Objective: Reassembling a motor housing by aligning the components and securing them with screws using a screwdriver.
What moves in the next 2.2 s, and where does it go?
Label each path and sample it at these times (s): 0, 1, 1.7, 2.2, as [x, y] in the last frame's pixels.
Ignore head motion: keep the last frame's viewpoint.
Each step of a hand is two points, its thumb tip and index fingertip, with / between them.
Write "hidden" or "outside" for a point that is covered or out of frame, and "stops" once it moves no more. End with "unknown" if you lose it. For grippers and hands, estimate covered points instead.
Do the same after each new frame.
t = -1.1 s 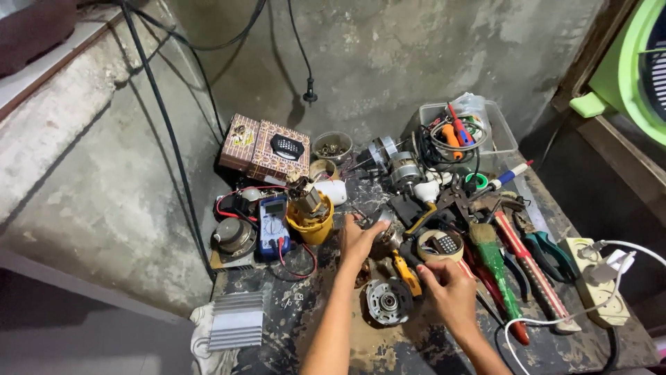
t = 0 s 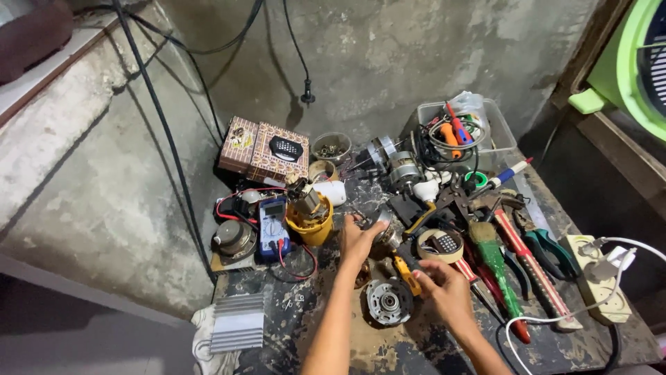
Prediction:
right hand: [414, 275]/[416, 265] [431, 264]/[428, 257] [415, 275]/[414, 264] [414, 279]/[411, 269]

